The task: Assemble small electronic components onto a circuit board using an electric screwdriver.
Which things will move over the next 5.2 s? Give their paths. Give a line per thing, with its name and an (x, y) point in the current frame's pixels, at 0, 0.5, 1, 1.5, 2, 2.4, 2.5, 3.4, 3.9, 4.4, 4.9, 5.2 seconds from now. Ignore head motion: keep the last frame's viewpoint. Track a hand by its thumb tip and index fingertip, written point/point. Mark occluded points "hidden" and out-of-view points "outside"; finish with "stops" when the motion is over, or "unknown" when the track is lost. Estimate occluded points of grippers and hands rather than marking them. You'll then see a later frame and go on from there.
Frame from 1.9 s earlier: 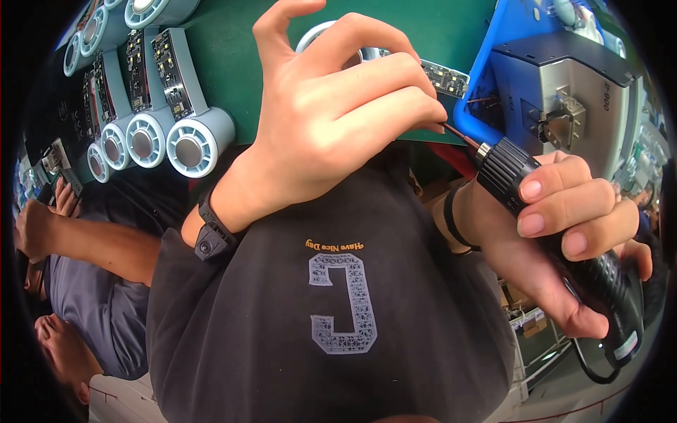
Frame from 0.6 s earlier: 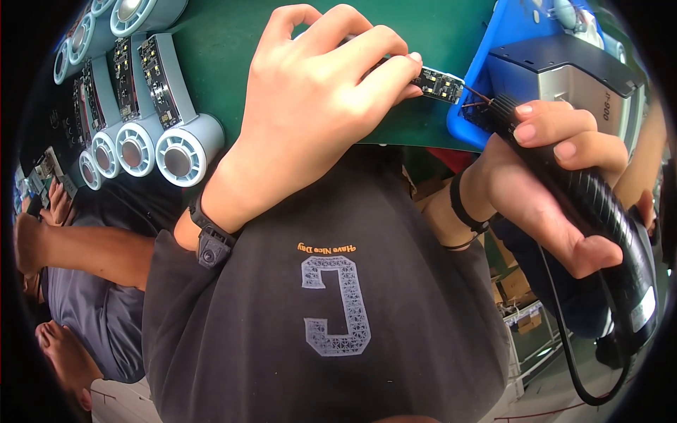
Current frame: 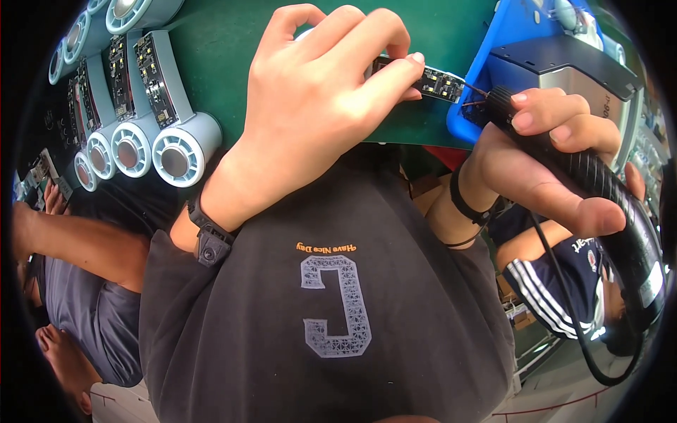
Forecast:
black electric screwdriver: (584, 182) (611, 254) (610, 233) (570, 233) (559, 217) (551, 217) (553, 220) (577, 270) (512, 238) (501, 233) (565, 242) (607, 259)
light blue handheld fan with exposed circuit board: (370, 66) (373, 65) (370, 65) (377, 66) (380, 66) (379, 68) (378, 65) (373, 91) (374, 89) (377, 90) (373, 87) (368, 88)
left hand: (409, 87)/(422, 64) (393, 85)/(410, 61) (393, 84)/(409, 60) (406, 88)/(421, 62) (401, 89)/(417, 63) (400, 88)/(420, 67) (392, 79)/(420, 57) (380, 99)/(367, 44) (377, 99)/(369, 43) (372, 99)/(372, 50) (387, 103)/(373, 49) (380, 101)/(362, 48)
right hand: (606, 268)/(641, 172) (613, 348)/(653, 288) (626, 318)/(658, 238) (590, 325)/(644, 244) (563, 314)/(621, 230) (548, 307)/(606, 210) (557, 318)/(611, 233) (574, 373)/(630, 303) (500, 403)/(624, 325) (472, 396)/(619, 319) (564, 380)/(638, 311) (607, 340)/(642, 283)

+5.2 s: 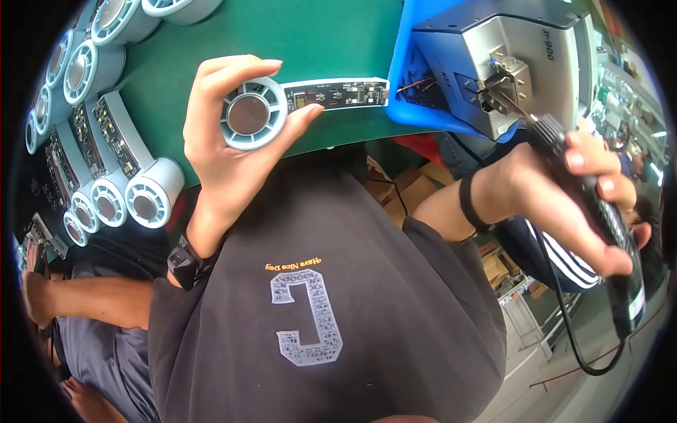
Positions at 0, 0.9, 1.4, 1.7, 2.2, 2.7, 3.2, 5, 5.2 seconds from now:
black electric screwdriver: (594, 206) (445, 243) (427, 237) (451, 228) (496, 241) (489, 179) (521, 228) (523, 197) (522, 195)
light blue handheld fan with exposed circuit board: (293, 99) (307, 99) (310, 100) (312, 96) (293, 25) (290, 37) stops
light blue handheld fan with exposed circuit board: (139, 169) (139, 169) (139, 169) (139, 169) (139, 169) (140, 166) (191, 175) (287, 129) (287, 129)
left hand: (314, 109)/(277, 65) (323, 114)/(288, 54) (318, 111)/(290, 62) (313, 110)/(287, 59) (295, 47)/outside (176, 163)/(157, 166) (227, 170)/(215, 193) (312, 131)/(306, 129) (312, 129)/(305, 130)
right hand: (616, 293)/(642, 221) (470, 391)/(573, 348) (473, 381)/(587, 267) (489, 349)/(561, 211) (518, 319)/(597, 243) (491, 214)/(522, 97) (540, 266)/(574, 157) (557, 293)/(590, 180) (556, 302)/(595, 187)

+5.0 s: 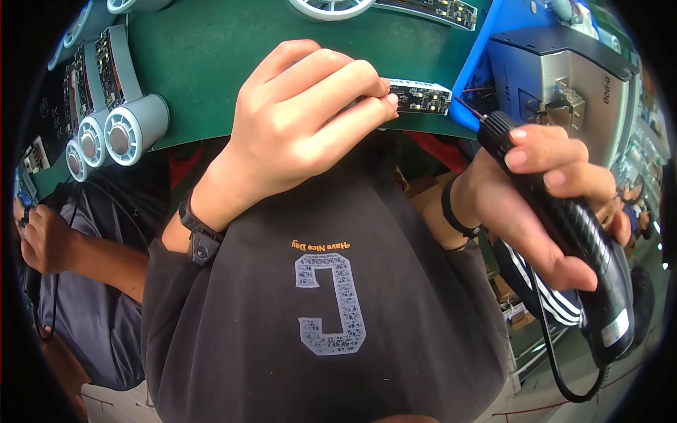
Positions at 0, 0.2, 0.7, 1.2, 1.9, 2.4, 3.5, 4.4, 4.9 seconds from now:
black electric screwdriver: (566, 217) (565, 215) (566, 217) (569, 216) (565, 207) (578, 188) (579, 248) (553, 222) (557, 221)
left hand: (374, 106)/(372, 102) (375, 104)/(371, 102) (374, 103)/(371, 103) (384, 102)/(375, 100) (383, 104)/(379, 99) (385, 104)/(382, 98) (375, 104)/(373, 100) (375, 107)/(379, 98) (366, 97)/(381, 87)
right hand: (578, 312)/(624, 213) (576, 321)/(627, 221) (579, 315)/(626, 220) (580, 312)/(624, 211) (579, 302)/(623, 199) (593, 275)/(627, 173) (591, 340)/(636, 256) (569, 317)/(619, 233) (569, 321)/(619, 236)

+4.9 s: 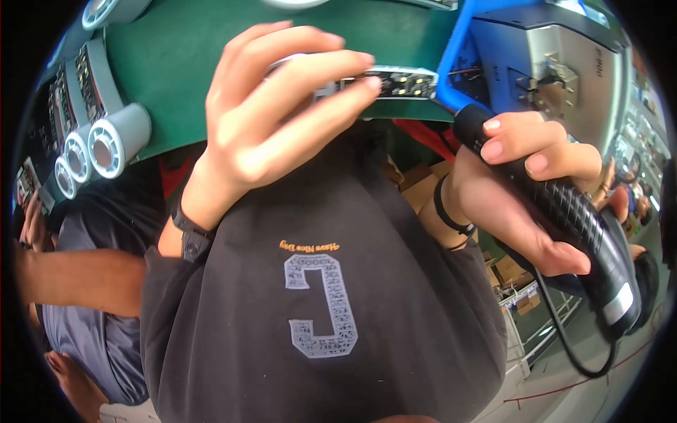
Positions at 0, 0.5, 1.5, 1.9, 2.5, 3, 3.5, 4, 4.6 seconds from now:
black electric screwdriver: (559, 203) (625, 205) (523, 208) (513, 209) (538, 188) (618, 216) (584, 234) (485, 241) (486, 249)
light blue handheld fan with exposed circuit board: (338, 82) (342, 85) (354, 83) (355, 84) (359, 82) (347, 80) (351, 81) (348, 85) (360, 84)
left hand: (348, 88)/(361, 75) (341, 93)/(322, 35) (357, 93)/(341, 38) (356, 93)/(345, 41) (354, 95)/(350, 42) (351, 97)/(333, 38) (355, 97)/(343, 41) (350, 92)/(343, 29) (357, 98)/(349, 42)
right hand: (577, 309)/(625, 216) (643, 271)/(652, 178) (523, 389)/(640, 229) (517, 396)/(646, 241) (546, 344)/(656, 205) (631, 300)/(646, 201) (600, 343)/(639, 229) (493, 398)/(600, 321) (486, 397)/(598, 335)

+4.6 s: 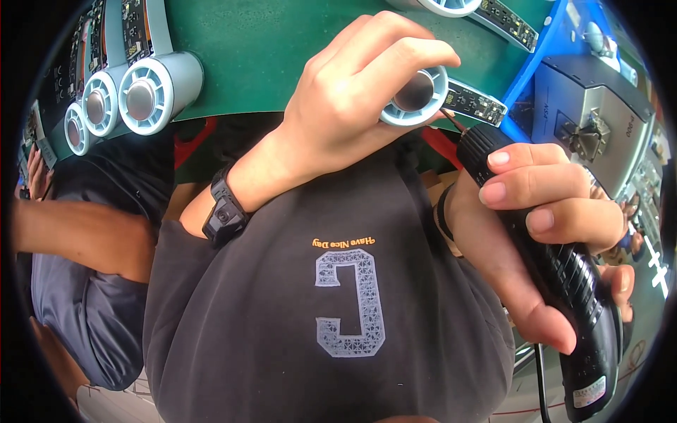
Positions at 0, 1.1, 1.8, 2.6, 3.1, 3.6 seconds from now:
black electric screwdriver: (550, 259) (560, 252) (617, 248) (586, 253) (585, 222) (586, 231)
light blue handheld fan with exposed circuit board: (446, 95) (468, 36) stops
light blue handheld fan with exposed circuit board: (147, 55) (147, 55) (204, 101) (401, 102) stops
left hand: (431, 105)/(452, 55) (406, 74)/(393, 4) (230, 95)/(204, 96) (407, 117)/(409, 112) stops
right hand: (533, 379)/(624, 313) (563, 320)/(611, 239) (616, 300)/(634, 228) (579, 358)/(639, 277) (586, 315)/(639, 221) (594, 324)/(646, 233)

